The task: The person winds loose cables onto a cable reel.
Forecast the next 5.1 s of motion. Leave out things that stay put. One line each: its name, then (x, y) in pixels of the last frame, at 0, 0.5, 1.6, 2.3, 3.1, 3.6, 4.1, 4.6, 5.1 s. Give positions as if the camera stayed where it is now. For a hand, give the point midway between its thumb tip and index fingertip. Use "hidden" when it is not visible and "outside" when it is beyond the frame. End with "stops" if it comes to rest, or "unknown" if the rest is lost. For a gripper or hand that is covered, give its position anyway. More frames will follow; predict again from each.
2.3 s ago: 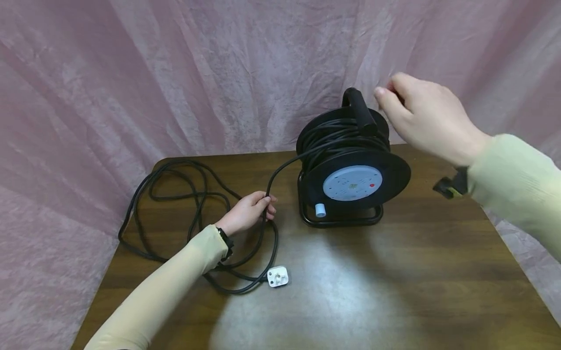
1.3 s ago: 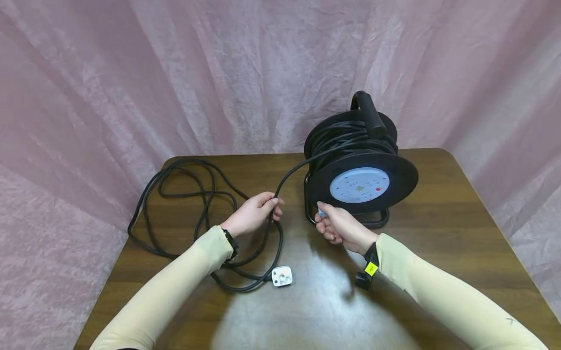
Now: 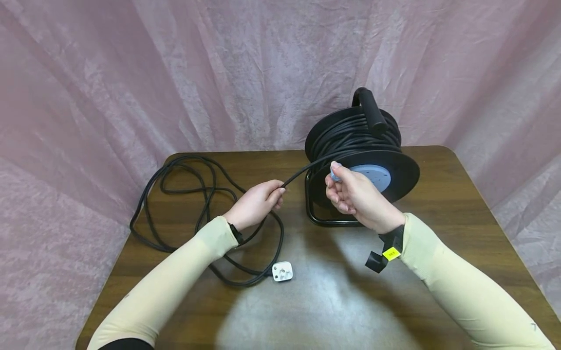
right hand: (328, 176) (343, 171) (382, 171) (392, 176) (397, 192) (390, 202) (379, 211) (372, 214) (364, 216)

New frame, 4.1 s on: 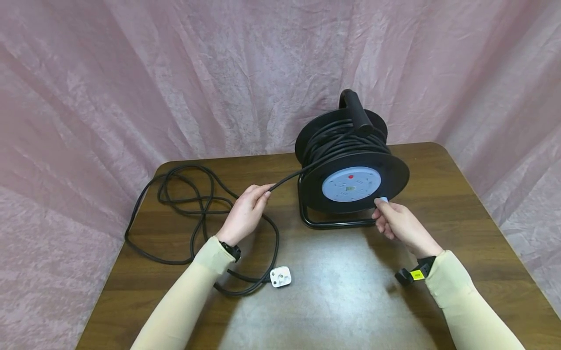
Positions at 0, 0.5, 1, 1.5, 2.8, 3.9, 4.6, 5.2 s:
left hand: (270, 189) (269, 191) (270, 191) (273, 191) (275, 199) (259, 204) stops
right hand: (371, 211) (364, 215) (357, 217) (352, 219) (335, 221) (319, 220) (312, 218) (306, 216)

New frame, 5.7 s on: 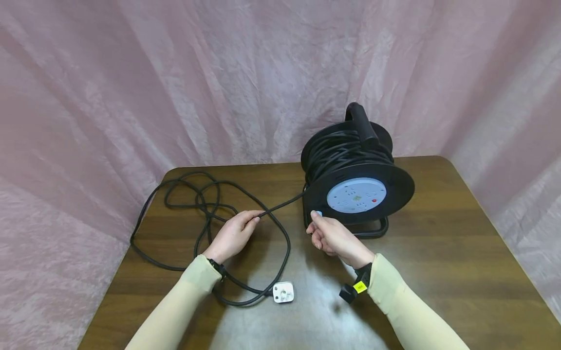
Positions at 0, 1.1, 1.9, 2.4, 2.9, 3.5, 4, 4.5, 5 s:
right hand: (307, 223) (304, 217) (304, 209) (308, 201) (313, 195) (327, 189) (338, 186) (348, 184) (360, 184)

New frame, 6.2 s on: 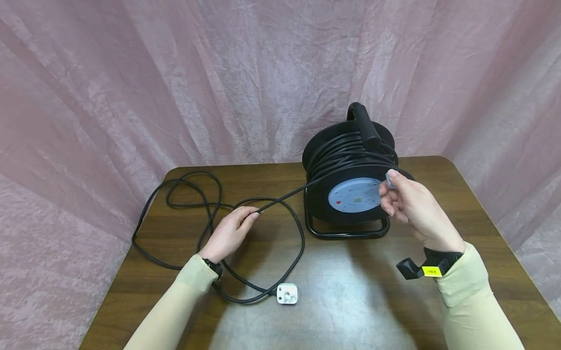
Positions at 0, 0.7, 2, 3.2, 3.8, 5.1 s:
left hand: (257, 213) (260, 214) (264, 214) (265, 213) (266, 214) (272, 209)
right hand: (380, 185) (393, 191) (395, 205) (386, 218) (379, 222) (363, 228)

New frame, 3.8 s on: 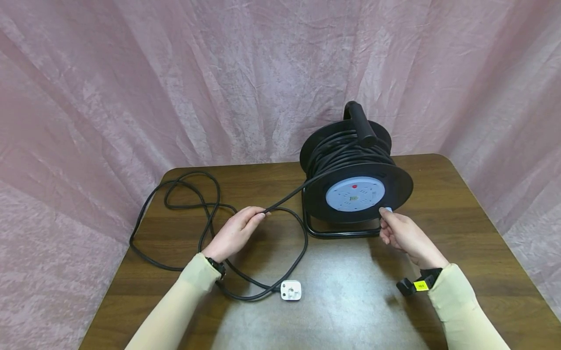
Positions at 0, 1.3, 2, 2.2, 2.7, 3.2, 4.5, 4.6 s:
left hand: (263, 214) (270, 209) (273, 207) (274, 206) (277, 204) (278, 202) (288, 197) (288, 197)
right hand: (376, 220) (361, 227) (347, 230) (343, 230) (335, 230) (328, 230) (313, 226) (312, 226)

